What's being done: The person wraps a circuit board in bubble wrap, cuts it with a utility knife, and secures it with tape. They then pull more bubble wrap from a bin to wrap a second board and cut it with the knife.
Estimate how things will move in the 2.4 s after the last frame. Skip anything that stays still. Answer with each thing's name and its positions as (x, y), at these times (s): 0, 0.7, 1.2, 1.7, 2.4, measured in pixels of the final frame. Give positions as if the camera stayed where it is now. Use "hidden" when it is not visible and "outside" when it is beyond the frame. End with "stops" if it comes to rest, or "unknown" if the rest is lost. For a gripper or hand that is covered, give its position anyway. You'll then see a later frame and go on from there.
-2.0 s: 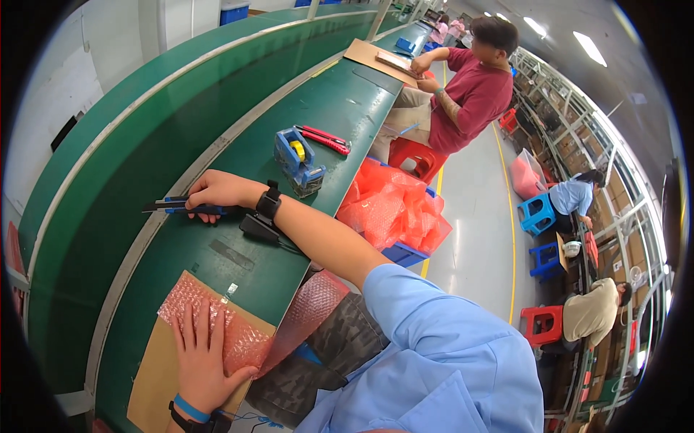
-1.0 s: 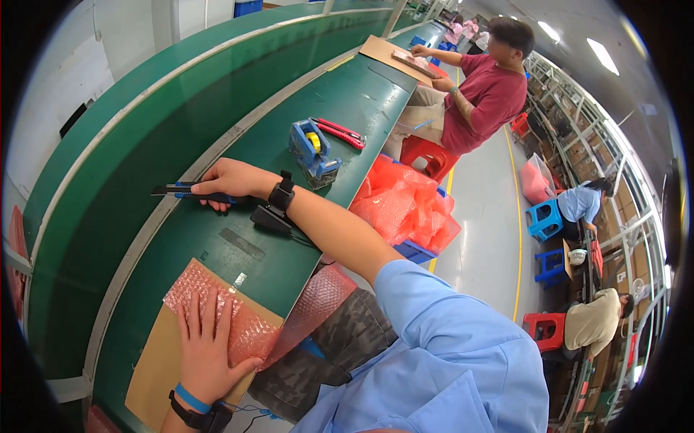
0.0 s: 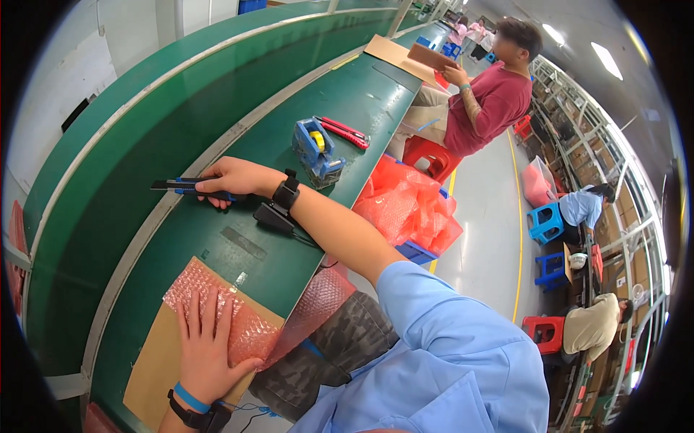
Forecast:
blue and black utility knife: (195, 188) (195, 189) (194, 188) (195, 193) (192, 204)

